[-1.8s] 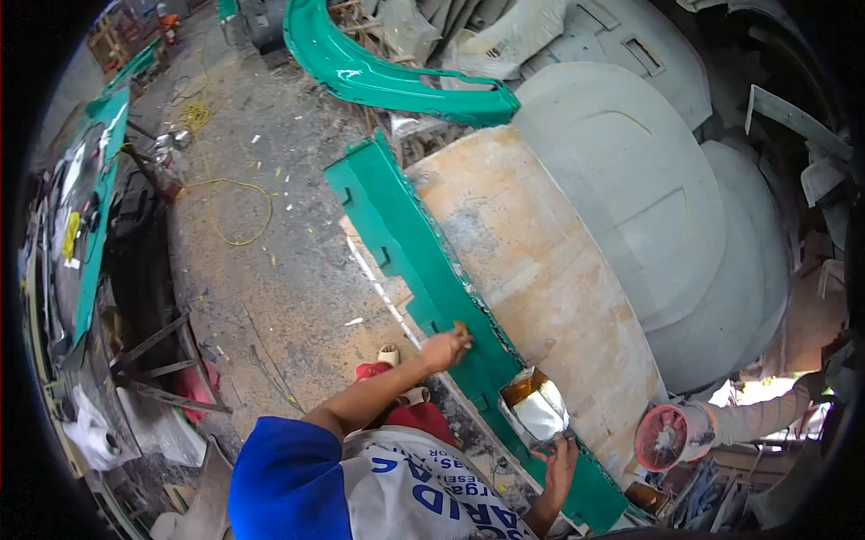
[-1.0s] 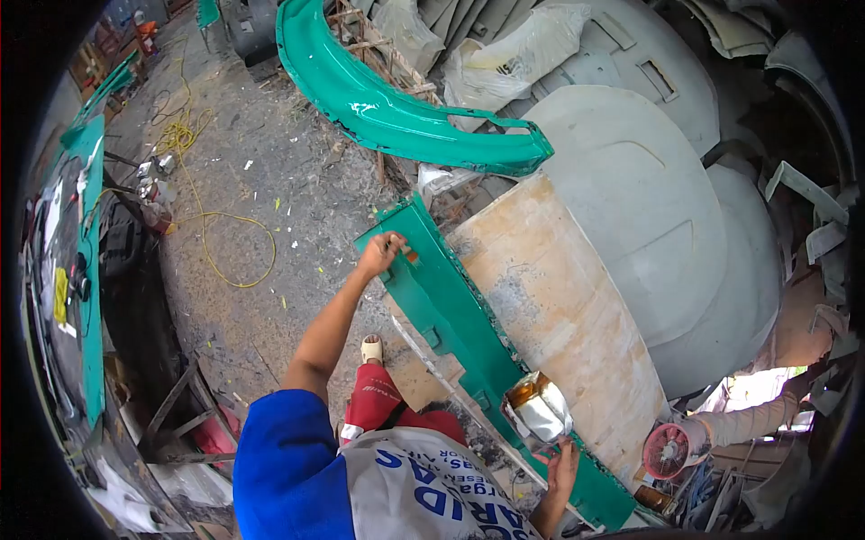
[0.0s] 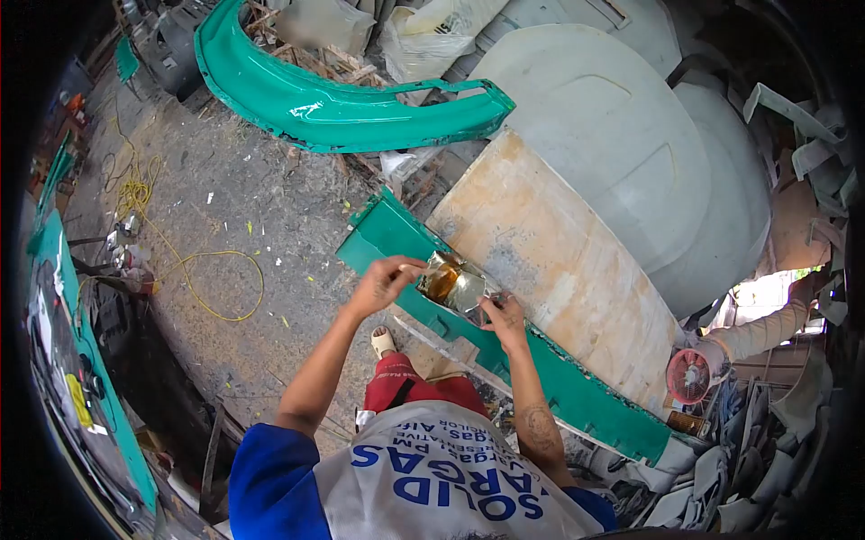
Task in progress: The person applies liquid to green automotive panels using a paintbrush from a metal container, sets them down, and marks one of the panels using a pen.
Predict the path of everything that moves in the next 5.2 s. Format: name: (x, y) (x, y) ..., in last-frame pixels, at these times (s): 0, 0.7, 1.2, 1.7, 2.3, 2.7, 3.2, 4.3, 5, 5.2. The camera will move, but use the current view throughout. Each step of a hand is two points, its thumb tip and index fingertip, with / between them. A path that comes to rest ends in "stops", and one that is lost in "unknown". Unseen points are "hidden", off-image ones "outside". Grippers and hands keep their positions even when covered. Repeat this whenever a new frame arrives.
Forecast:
small paintbrush with orange bristles: (416, 271) (397, 226) (395, 228) (405, 242) (356, 203) (381, 216) (360, 204) (362, 198) (369, 218) (374, 214)
cut-open metal container: (457, 288) (472, 293) (503, 335) (510, 345) (514, 354) (513, 352) (520, 362) (522, 356) (525, 362) (531, 369)
left hand: (415, 271)/(422, 267) (380, 218)/(388, 222) (394, 242)/(392, 233) (397, 249)/(404, 239) (349, 205)/(358, 197) (370, 221)/(377, 214) (355, 214)/(362, 206) (354, 200)/(359, 195) (370, 232)/(369, 220) (376, 229)/(375, 216)
right hand: (480, 299)/(491, 294) (495, 308)/(499, 311) (531, 354)/(531, 352) (539, 368)/(536, 366) (544, 379)/(543, 376) (542, 377)/(543, 373) (547, 388)/(548, 387) (548, 384)/(550, 378) (552, 390)/(552, 386) (558, 394)/(555, 390)

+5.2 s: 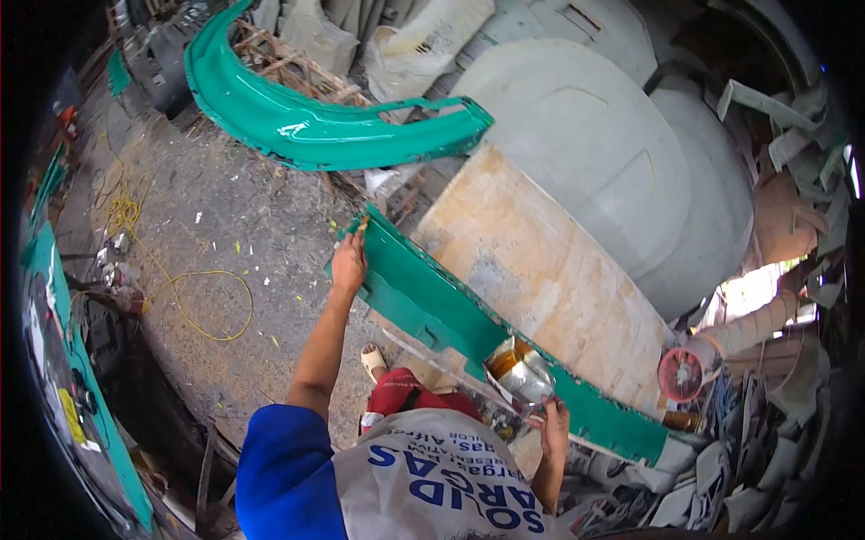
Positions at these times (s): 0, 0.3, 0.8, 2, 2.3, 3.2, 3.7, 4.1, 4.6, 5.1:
small paintbrush with orange bristles: (361, 229) (407, 264) (502, 340) (557, 382) (494, 335) (472, 309) (308, 269) (263, 243) (215, 213) (177, 186)
cut-open metal container: (520, 374) (535, 381) (578, 400) (587, 437) (590, 425) (572, 425) (507, 365) (413, 353) (305, 321) (262, 236)
left hand: (363, 244)/(361, 231) (408, 275)/(404, 264) (497, 350)/(497, 340) (550, 388)/(550, 385) (485, 335)/(485, 333) (466, 307)/(461, 306) (299, 275)/(299, 276) (282, 455)/(278, 461) (273, 456)/(273, 458) (169, 183)/(173, 190)
right hand: (548, 397)/(546, 394) (561, 407)/(559, 403) (599, 421)/(596, 416) (601, 456)/(595, 451) (606, 444)/(600, 437) (586, 445)/(579, 443) (535, 388)/(533, 382) (446, 358)/(451, 338) (324, 321)/(338, 304) (279, 243)/(297, 244)

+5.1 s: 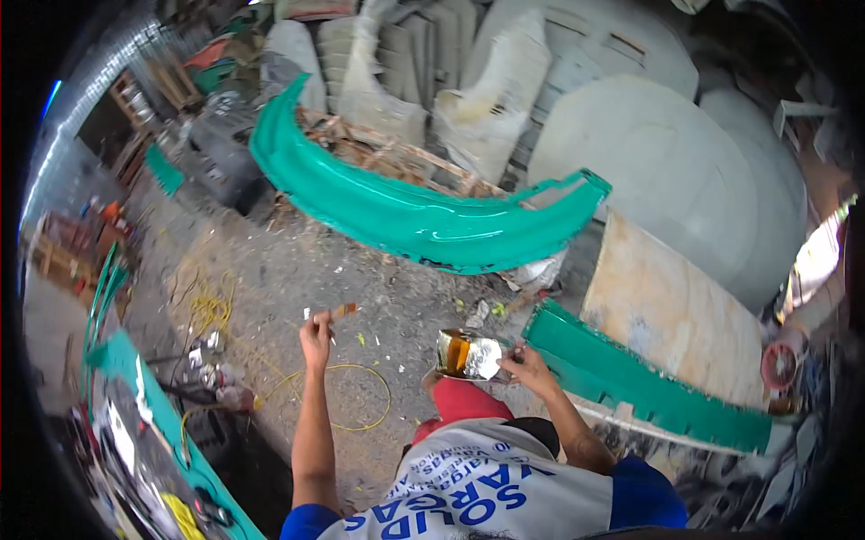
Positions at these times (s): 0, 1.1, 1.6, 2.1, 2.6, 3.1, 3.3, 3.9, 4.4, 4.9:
small paintbrush with orange bristles: (337, 315) (477, 225) (427, 230) (415, 223) (389, 226) (446, 224) (399, 225) (426, 235) (346, 226) (257, 318)
cut-open metal container: (472, 356) (451, 338) (440, 323) (435, 322) (429, 319) (420, 317) (424, 310) (436, 279) (416, 233) (332, 235)
left hand: (326, 313)/(330, 318) (470, 224)/(476, 225) (420, 227)/(425, 229) (411, 219)/(416, 225) (387, 221)/(392, 227) (436, 219)/(445, 229) (389, 219)/(399, 225) (418, 233)/(429, 239) (330, 222)/(337, 223) (253, 328)/(258, 327)
right hand: (500, 362)/(507, 356) (445, 364)/(459, 381) (428, 348)/(446, 370) (421, 346)/(440, 368) (417, 343)/(437, 366) (404, 342)/(424, 364) (410, 336)/(431, 357) (433, 304)/(456, 316) (435, 248)/(449, 246) (350, 229)/(366, 222)

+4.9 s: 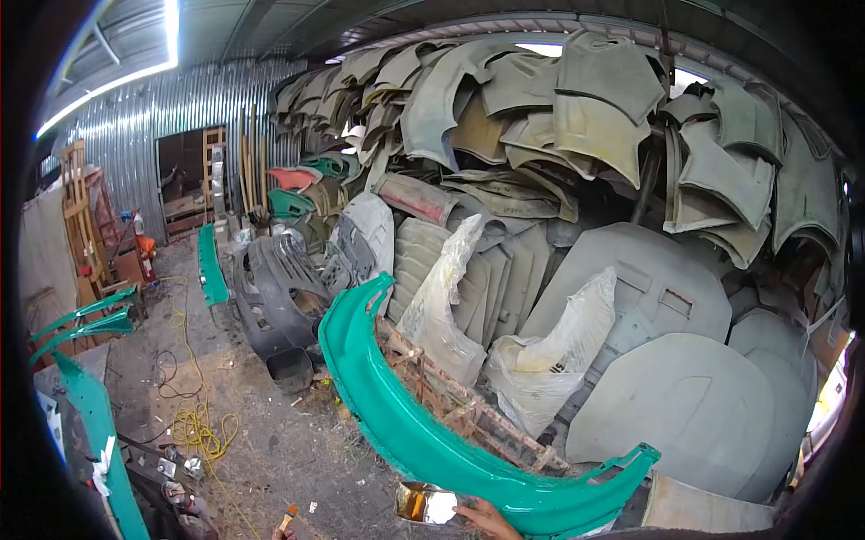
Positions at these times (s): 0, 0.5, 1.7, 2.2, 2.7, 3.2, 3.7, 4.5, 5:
small paintbrush with orange bristles: (286, 520) (248, 483) (319, 329) (346, 346) (347, 339) (349, 318) (343, 332) (335, 315) (337, 309)
cut-open metal container: (427, 504) (352, 477) (342, 378) (331, 378) (330, 371) (332, 369) (333, 363) (334, 359) (336, 326)
left hand: (279, 527)/(285, 529) (232, 490)/(237, 487) (313, 322)/(313, 328) (349, 339)/(348, 342) (349, 335)/(348, 335) (348, 316)/(350, 315) (338, 331)/(341, 333) (332, 309)/(335, 312) (338, 306)/(340, 309)
right hand: (455, 507)/(463, 498) (373, 482)/(392, 478) (343, 386)/(361, 396) (318, 376)/(329, 397) (314, 366)/(325, 390) (318, 363)/(328, 389) (319, 358)/(329, 383) (325, 366)/(337, 383) (329, 331)/(345, 347)

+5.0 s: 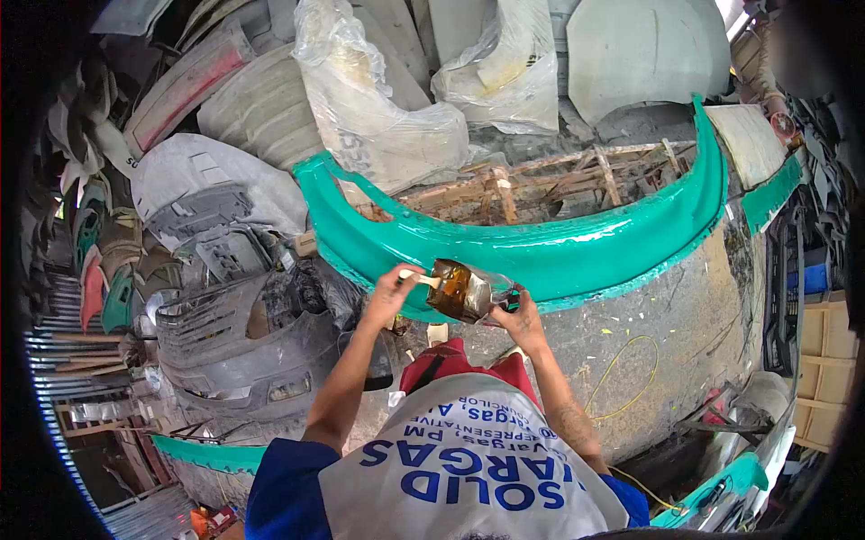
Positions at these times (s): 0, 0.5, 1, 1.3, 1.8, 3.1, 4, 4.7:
small paintbrush with orange bristles: (422, 279) (369, 249) (393, 254) (413, 265) (436, 277) (439, 275) (358, 232) (465, 271)
cut-open metal container: (461, 292) (426, 273) (515, 321) (551, 345) (578, 358) (554, 369) (548, 364) (561, 397)
left hand: (419, 276)/(422, 274) (356, 245)/(360, 243) (399, 271)/(403, 259) (407, 268)/(413, 265) (445, 295)/(452, 284) (429, 274)/(434, 275) (361, 234)/(364, 235) (467, 273)/(459, 270)
right hand: (490, 309)/(512, 286) (446, 293)/(465, 279) (531, 355)/(548, 348) (569, 381)/(577, 374) (595, 395)/(603, 386) (571, 406)/(581, 397) (566, 401)/(574, 392) (567, 437)/(577, 430)

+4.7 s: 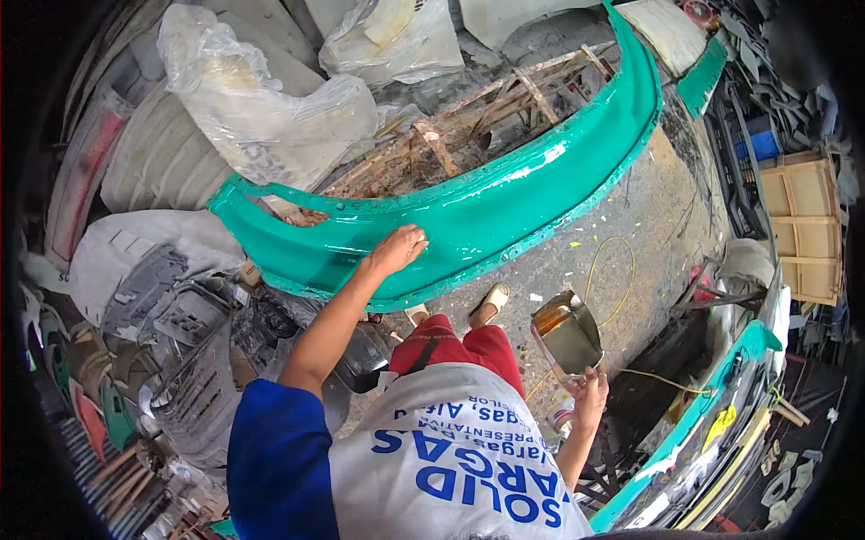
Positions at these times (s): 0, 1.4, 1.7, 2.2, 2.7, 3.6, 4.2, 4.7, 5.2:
small paintbrush with orange bristles: (423, 243) (343, 273) (376, 268) (336, 269) (380, 285) (354, 281) (365, 289) (361, 282) (349, 280)
cut-open metal container: (568, 335) (543, 312) (521, 299) (509, 300) (502, 310) (509, 307) stops
left hand: (426, 244)/(416, 244) (336, 260)/(334, 267) (371, 255)/(368, 264) (330, 259)/(326, 263) (364, 312)/(377, 300) (349, 288)/(353, 280) (353, 289)/(355, 287) (345, 281)/(348, 279) (335, 275)/(336, 276)
right hand: (589, 372)/(594, 360) (573, 345)/(577, 331) (555, 333)/(563, 317) (541, 332)/(553, 315) (535, 340)/(547, 324) (544, 336)/(555, 321) stops

